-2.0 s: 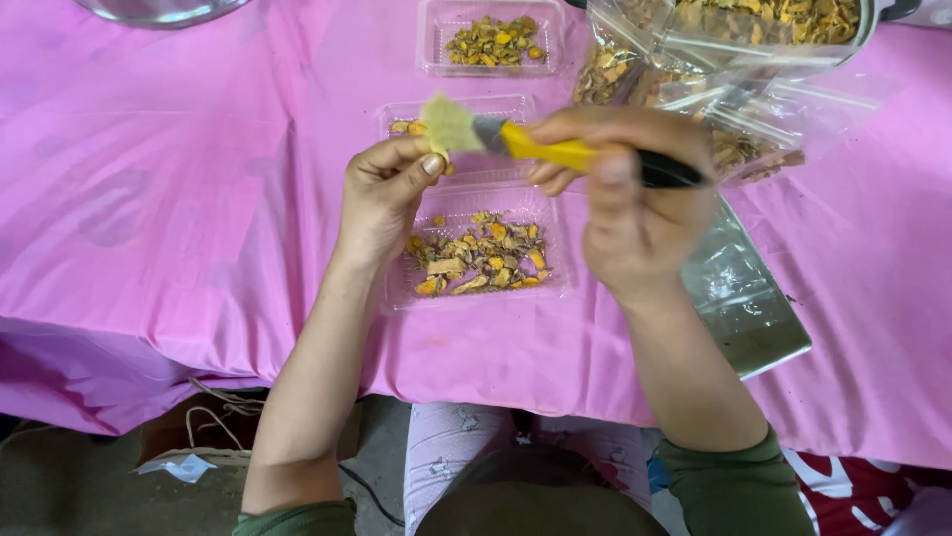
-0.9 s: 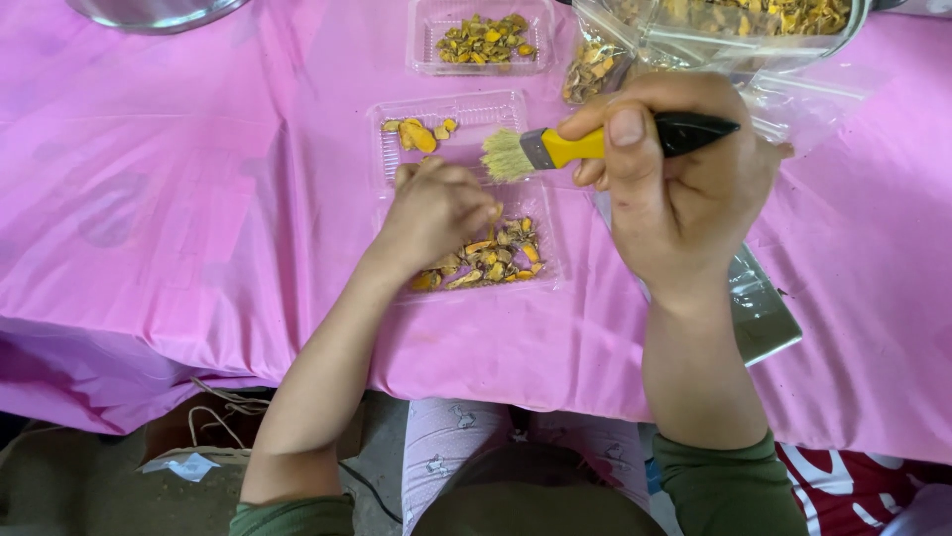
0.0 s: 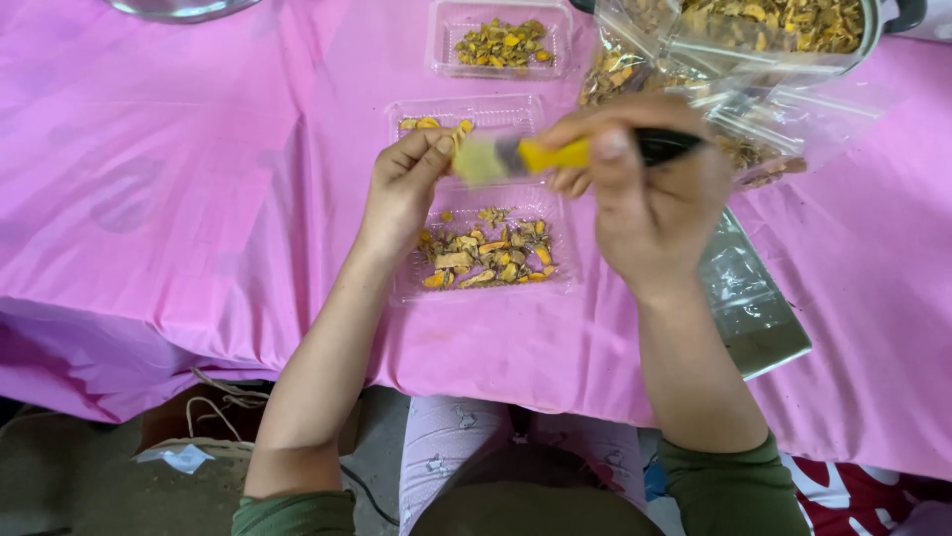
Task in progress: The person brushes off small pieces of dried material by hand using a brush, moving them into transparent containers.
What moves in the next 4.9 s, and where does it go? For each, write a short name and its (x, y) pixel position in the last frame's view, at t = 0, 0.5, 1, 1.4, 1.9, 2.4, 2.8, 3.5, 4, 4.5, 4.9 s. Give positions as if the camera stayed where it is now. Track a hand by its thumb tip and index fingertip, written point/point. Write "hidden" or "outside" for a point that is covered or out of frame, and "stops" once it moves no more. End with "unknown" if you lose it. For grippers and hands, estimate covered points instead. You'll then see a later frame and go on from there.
yellow and black paintbrush: (568, 152) (568, 169) (618, 139) (514, 159) (542, 169) (596, 157) (533, 173) (597, 137) (498, 177) (538, 169) (564, 157)
dried yellow slice: hidden hidden (479, 182) (466, 156) (449, 121) (447, 160) (447, 160) (447, 160) hidden hidden hidden
left hand: (448, 145)/(462, 152) (444, 184)/(442, 188) (464, 191)/(478, 198) (443, 149)/(450, 154) (433, 119)/(447, 120) (470, 222)/(463, 243) (455, 168)/(463, 173) (415, 236)/(400, 229) (429, 184)/(417, 199) (447, 180)/(454, 174) (444, 152)/(452, 136)
right hand: (595, 139)/(559, 136) (602, 145)/(572, 136) (648, 126)/(627, 108) (545, 164)/(513, 147) (561, 151)/(527, 144) (622, 132)/(608, 123) (532, 154)/(524, 152) (620, 123)/(610, 107) (515, 185)/(499, 165) (548, 176)/(514, 159) (605, 167)/(582, 138)

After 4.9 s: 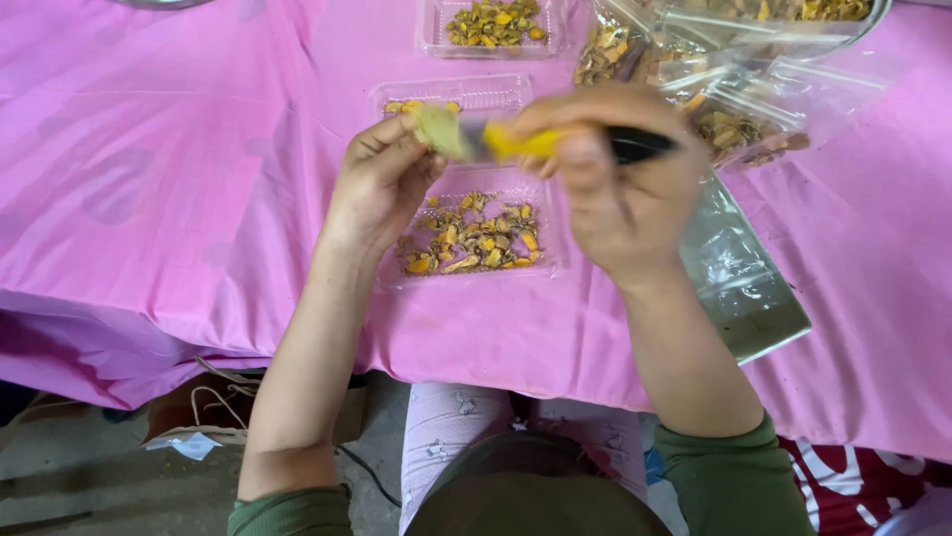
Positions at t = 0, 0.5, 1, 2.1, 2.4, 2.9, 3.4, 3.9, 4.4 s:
yellow and black paintbrush: (537, 140) (625, 140) (536, 162) (594, 185) (594, 183) (566, 196) (581, 197) (591, 191) (583, 204)
left hand: (430, 138)/(438, 122) (512, 211)/(506, 204) (485, 162)/(489, 147) (465, 192)/(455, 189) (465, 190)/(458, 194) (478, 168)/(481, 172) (425, 143)/(437, 130) (455, 206)/(437, 221) (471, 176)/(482, 172)
right hand: (578, 150)/(557, 120) (682, 104)/(653, 96) (564, 140)/(553, 128) (634, 166)/(601, 169) (635, 167)/(604, 167) (610, 184)/(580, 185) (623, 181)/(584, 179) (629, 187)/(598, 177) (625, 194)/(580, 195)

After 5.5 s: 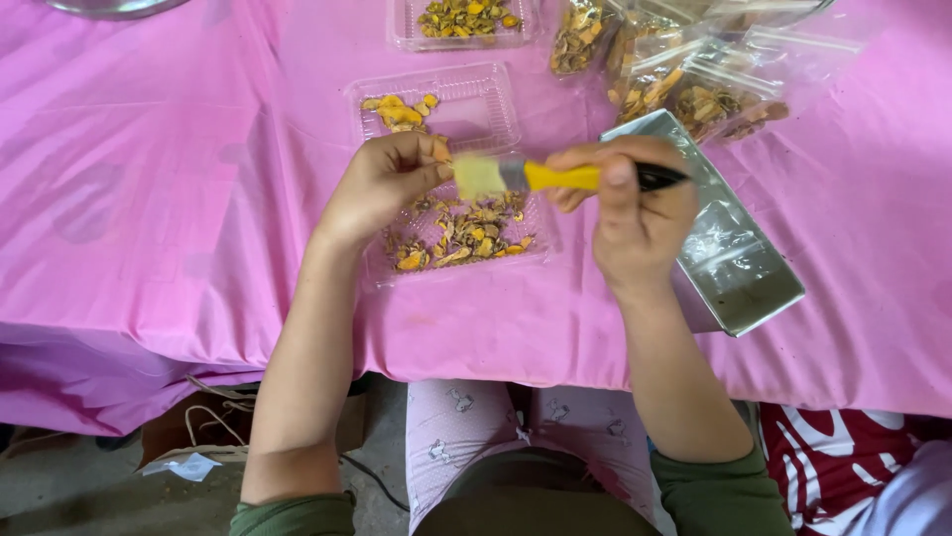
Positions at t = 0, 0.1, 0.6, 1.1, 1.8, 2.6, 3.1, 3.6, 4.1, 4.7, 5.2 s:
yellow and black paintbrush: (565, 177) (540, 178) (538, 174) (574, 160) (557, 166) (574, 161) (538, 206) (531, 188) (575, 171) (534, 195) (510, 201)
dried yellow slice: (442, 152) (448, 157) (401, 117) hidden hidden hidden hidden hidden hidden hidden hidden
left hand: (446, 173)/(453, 162) (449, 164)/(453, 153) (399, 118)/(402, 116) (471, 212)/(464, 208) (461, 150)/(476, 140) (437, 169)/(474, 149) (458, 153)/(472, 136) (463, 151)/(471, 134) (466, 202)/(450, 212) (445, 145)/(445, 148) (436, 132)/(433, 109)
right hand: (602, 163)/(560, 173) (584, 169)/(565, 166) (558, 171)/(538, 160) (610, 154)/(597, 149) (590, 175)/(573, 167) (606, 161)/(589, 147) (564, 182)/(552, 186) (577, 175)/(551, 175) (618, 159)/(584, 152) (572, 182)/(546, 179) (537, 188)/(529, 181)

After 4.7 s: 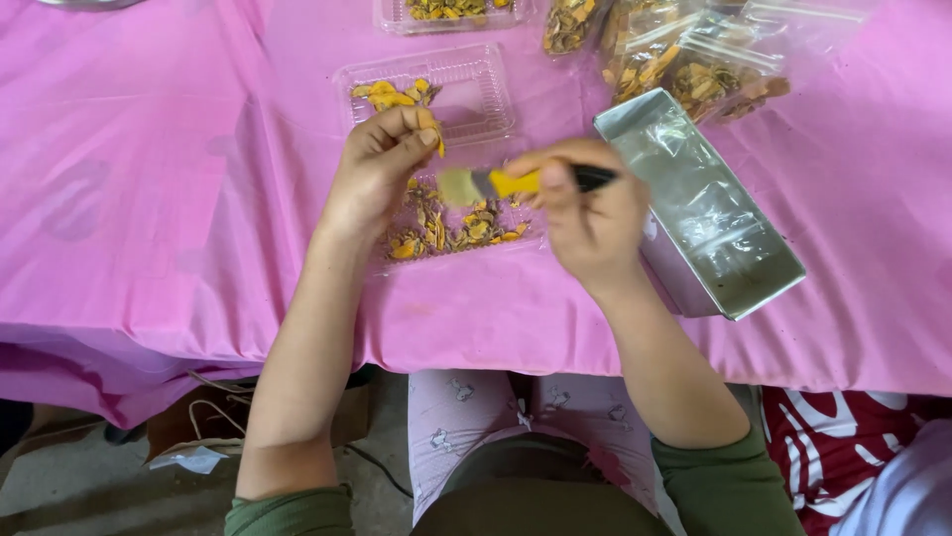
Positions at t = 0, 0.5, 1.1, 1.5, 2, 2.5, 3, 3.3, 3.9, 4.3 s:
yellow and black paintbrush: (524, 182) (499, 189) (543, 163) (534, 177) (551, 168) (536, 183) (529, 173) (527, 183) (570, 159) (596, 152)
left hand: (434, 133)/(434, 137) (425, 120)/(421, 97) (442, 205)/(432, 209) (430, 130)/(438, 131) (425, 121)/(438, 133) (392, 140)/(404, 141) (453, 178)/(456, 180) (437, 136)/(443, 131) (401, 143)/(406, 164) (478, 196)/(465, 198)
right hand: (561, 167)/(536, 166) (526, 174)/(518, 168) (582, 150)/(567, 145) (575, 170)/(560, 164) (594, 166)/(575, 158) (574, 157)/(536, 163) (577, 165)/(550, 161) (572, 163)/(552, 166) (614, 131)/(566, 140) (650, 121)/(593, 132)

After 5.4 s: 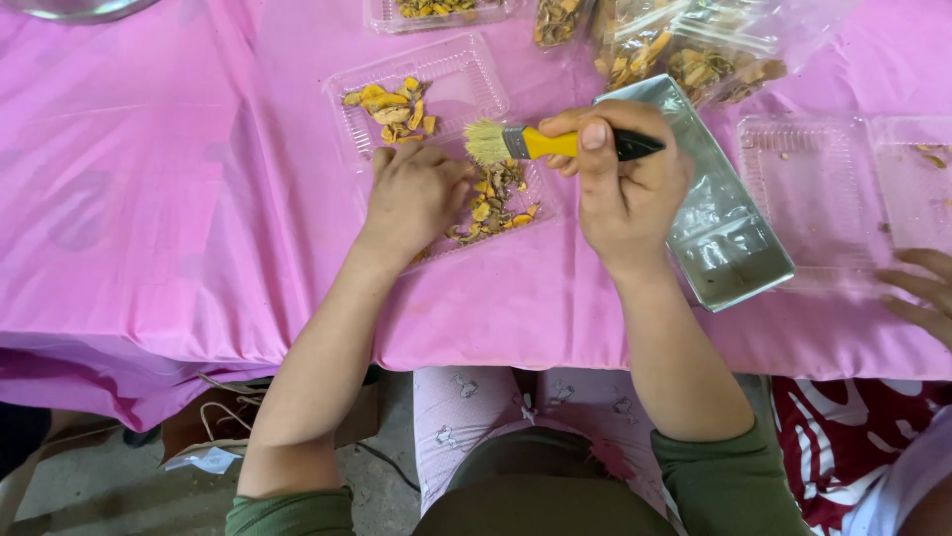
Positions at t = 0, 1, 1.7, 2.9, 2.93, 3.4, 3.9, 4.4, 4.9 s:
yellow and black paintbrush: (559, 143) (565, 145) (578, 138) (560, 140) (560, 139) (553, 156) (548, 170) (537, 172) (571, 140)
dried yellow slice: hidden hidden hidden hidden hidden (473, 135) (470, 126) (450, 118) hidden
left hand: (466, 189)/(467, 181) (439, 119)/(450, 121) (488, 189)/(490, 194) (482, 178)/(479, 171) (492, 198)/(484, 190) (470, 140)/(480, 129) (462, 132)/(470, 113) (443, 112)/(460, 113) (492, 198)/(474, 204)
right hand: (601, 125)/(580, 129) (608, 136)/(565, 138) (618, 122)/(594, 113) (596, 112)/(554, 126) (598, 110)/(556, 125) (592, 125)/(560, 141) (585, 131)/(552, 144) (602, 133)/(553, 142) (636, 111)/(599, 113)

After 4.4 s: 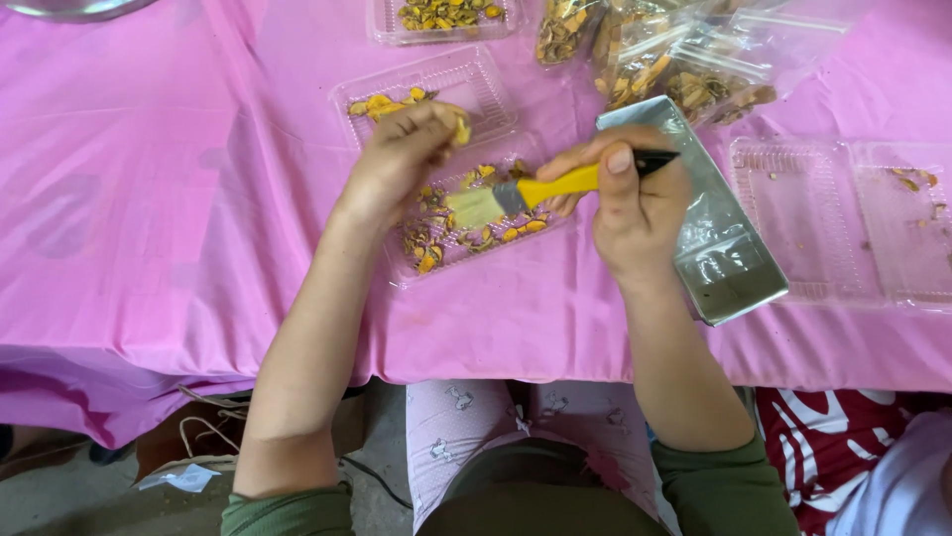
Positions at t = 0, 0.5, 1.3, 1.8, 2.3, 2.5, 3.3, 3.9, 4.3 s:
yellow and black paintbrush: (558, 186) (592, 155) (551, 193) (599, 171) (612, 158) (556, 171) (595, 160) (594, 150) (571, 189)
dried yellow slice: hidden hidden hidden hidden hidden hidden hidden (472, 117) (451, 105)
left hand: (453, 122)/(470, 124) (495, 208)/(476, 214) (454, 118)/(471, 105) (499, 162)/(483, 173) (487, 156)/(478, 163) (462, 113)/(483, 114) (458, 151)/(441, 120) (470, 120)/(478, 125) (455, 109)/(464, 111)
right hand: (626, 150)/(572, 156) (661, 130)/(617, 130) (608, 159)/(558, 156) (650, 147)/(597, 158) (664, 153)/(642, 145) (611, 168)/(593, 162) (660, 143)/(624, 140) (647, 165)/(616, 165) (642, 163)/(605, 174)

